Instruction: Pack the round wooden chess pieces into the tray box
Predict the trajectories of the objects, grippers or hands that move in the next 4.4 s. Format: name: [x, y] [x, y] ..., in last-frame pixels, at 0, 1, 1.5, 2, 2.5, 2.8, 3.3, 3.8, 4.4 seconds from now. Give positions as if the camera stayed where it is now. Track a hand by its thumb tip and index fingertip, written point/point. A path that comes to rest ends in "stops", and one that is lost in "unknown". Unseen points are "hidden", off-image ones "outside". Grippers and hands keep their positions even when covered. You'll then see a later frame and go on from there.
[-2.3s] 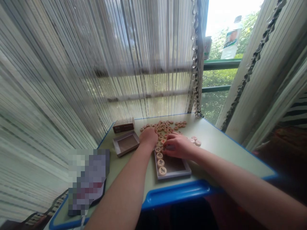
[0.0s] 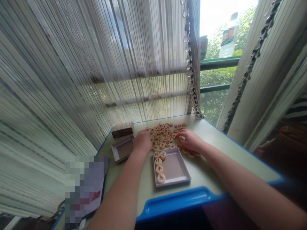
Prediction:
round wooden chess piece: hidden hidden hidden [170, 134] [170, 161] [170, 162] [169, 166] [167, 164] [165, 163]
left hand: [147, 138]/[153, 133] [163, 132]/[156, 129] [153, 134]/[155, 132] [172, 139]/[172, 133] [159, 137]/[155, 143] [159, 143]/[155, 151] [153, 135]/[149, 141] [158, 137]/[153, 144] [159, 138]/[154, 144]
right hand: [179, 138]/[175, 138] [174, 137]/[171, 138] [176, 137]/[173, 139] [171, 141]/[169, 135] [173, 165]/[171, 160] [174, 165]/[173, 160] [174, 168]/[172, 164] [170, 166]/[170, 163] [168, 165]/[165, 163]

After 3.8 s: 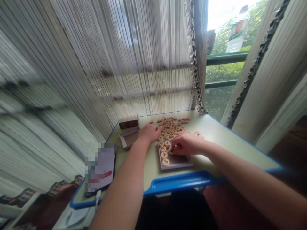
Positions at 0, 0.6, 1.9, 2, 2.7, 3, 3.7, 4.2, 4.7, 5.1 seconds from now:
left hand: [163, 127]/[157, 134] [164, 128]/[159, 134] [157, 134]/[160, 134] [158, 133]/[161, 134] [154, 133]/[158, 132] [154, 133]/[159, 131] [157, 133]/[162, 127] [159, 127]/[161, 124] [136, 127]/[145, 127] [141, 136]/[145, 136]
right hand: [173, 153]/[174, 150] [172, 152]/[169, 151] [180, 134]/[176, 136] [181, 133]/[177, 136] [182, 128]/[181, 126] [183, 127]/[180, 124] [196, 130]/[196, 131] [194, 135]/[191, 132] [193, 137]/[192, 136] [192, 139]/[193, 141]

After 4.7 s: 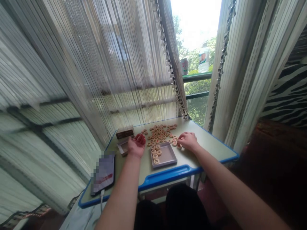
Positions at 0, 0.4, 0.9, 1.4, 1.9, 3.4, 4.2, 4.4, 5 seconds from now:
round wooden chess piece: hidden hidden [179, 145] [169, 151] [166, 154] [159, 152] stops
left hand: [131, 136]/[139, 134] [136, 142]/[139, 143] [139, 141]/[141, 145] [148, 145]/[150, 145] [150, 148]/[152, 146] stops
right hand: [179, 140]/[179, 140] [178, 142]/[179, 144] [177, 142]/[178, 142] [168, 151]/[168, 147] [170, 157]/[167, 155] [163, 154]/[159, 154] [165, 146]/[162, 143] [174, 139]/[172, 137] [184, 145]/[184, 143]

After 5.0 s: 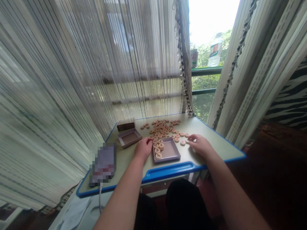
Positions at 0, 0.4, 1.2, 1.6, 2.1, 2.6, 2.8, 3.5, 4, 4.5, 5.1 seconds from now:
round wooden chess piece: hidden hidden [187, 139] [170, 155] [170, 152] [169, 153] [169, 152] [170, 153] [167, 153] [166, 154] [168, 156]
left hand: [151, 141]/[154, 140] [152, 142]/[154, 141] [152, 142]/[154, 142] [152, 142]/[154, 143] [152, 142]/[154, 143] [150, 143]/[154, 143] [150, 143]/[154, 143] [150, 143]/[155, 143] [148, 125]/[151, 128] [151, 132]/[153, 135] [149, 131]/[151, 135]
right hand: [188, 141]/[188, 139] [188, 142]/[187, 140] [186, 140]/[185, 138] [171, 156]/[170, 154] [171, 153]/[170, 151] [171, 153]/[170, 151] [172, 151]/[171, 151] [172, 153]/[171, 152] [170, 155]/[171, 153] [169, 155]/[167, 153] [175, 157]/[168, 159]

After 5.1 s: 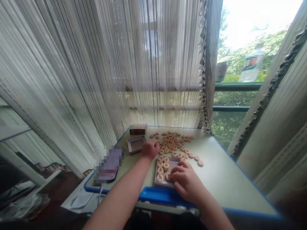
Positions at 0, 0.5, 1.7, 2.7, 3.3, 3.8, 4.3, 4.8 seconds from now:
right hand: [176, 180]/[167, 179] [174, 174]/[167, 175] [170, 176]/[169, 173] [172, 173]/[170, 173] [172, 173]/[169, 171] [170, 174]/[169, 172] [173, 175]/[169, 175] [174, 174]/[170, 174]

